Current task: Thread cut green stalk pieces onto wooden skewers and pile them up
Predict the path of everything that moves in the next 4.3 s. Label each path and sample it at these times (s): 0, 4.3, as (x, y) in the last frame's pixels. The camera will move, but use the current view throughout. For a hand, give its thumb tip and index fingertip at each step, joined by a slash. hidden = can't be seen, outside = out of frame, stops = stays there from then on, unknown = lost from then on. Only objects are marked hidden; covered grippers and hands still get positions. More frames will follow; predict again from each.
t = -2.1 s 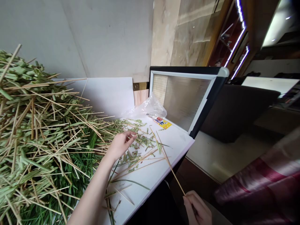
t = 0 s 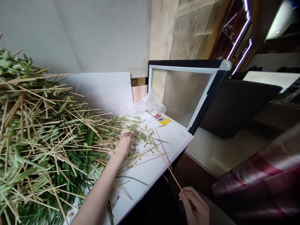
thin wooden skewer: (168, 166) (163, 170)
cut green stalk piece: (155, 146) (153, 152)
left hand: (128, 140)/(134, 135) (141, 134)/(140, 133)
right hand: (183, 193)/(180, 203) (179, 197)/(181, 215)

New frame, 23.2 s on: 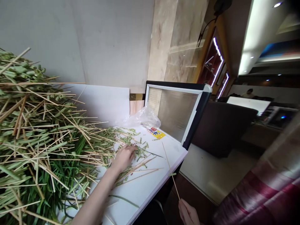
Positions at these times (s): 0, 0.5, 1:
left hand: (132, 153)/(137, 152) (134, 158)/(137, 159) (140, 152)/(140, 149)
right hand: (180, 202)/(181, 214) (177, 205)/(182, 220) (178, 207)/(183, 222)

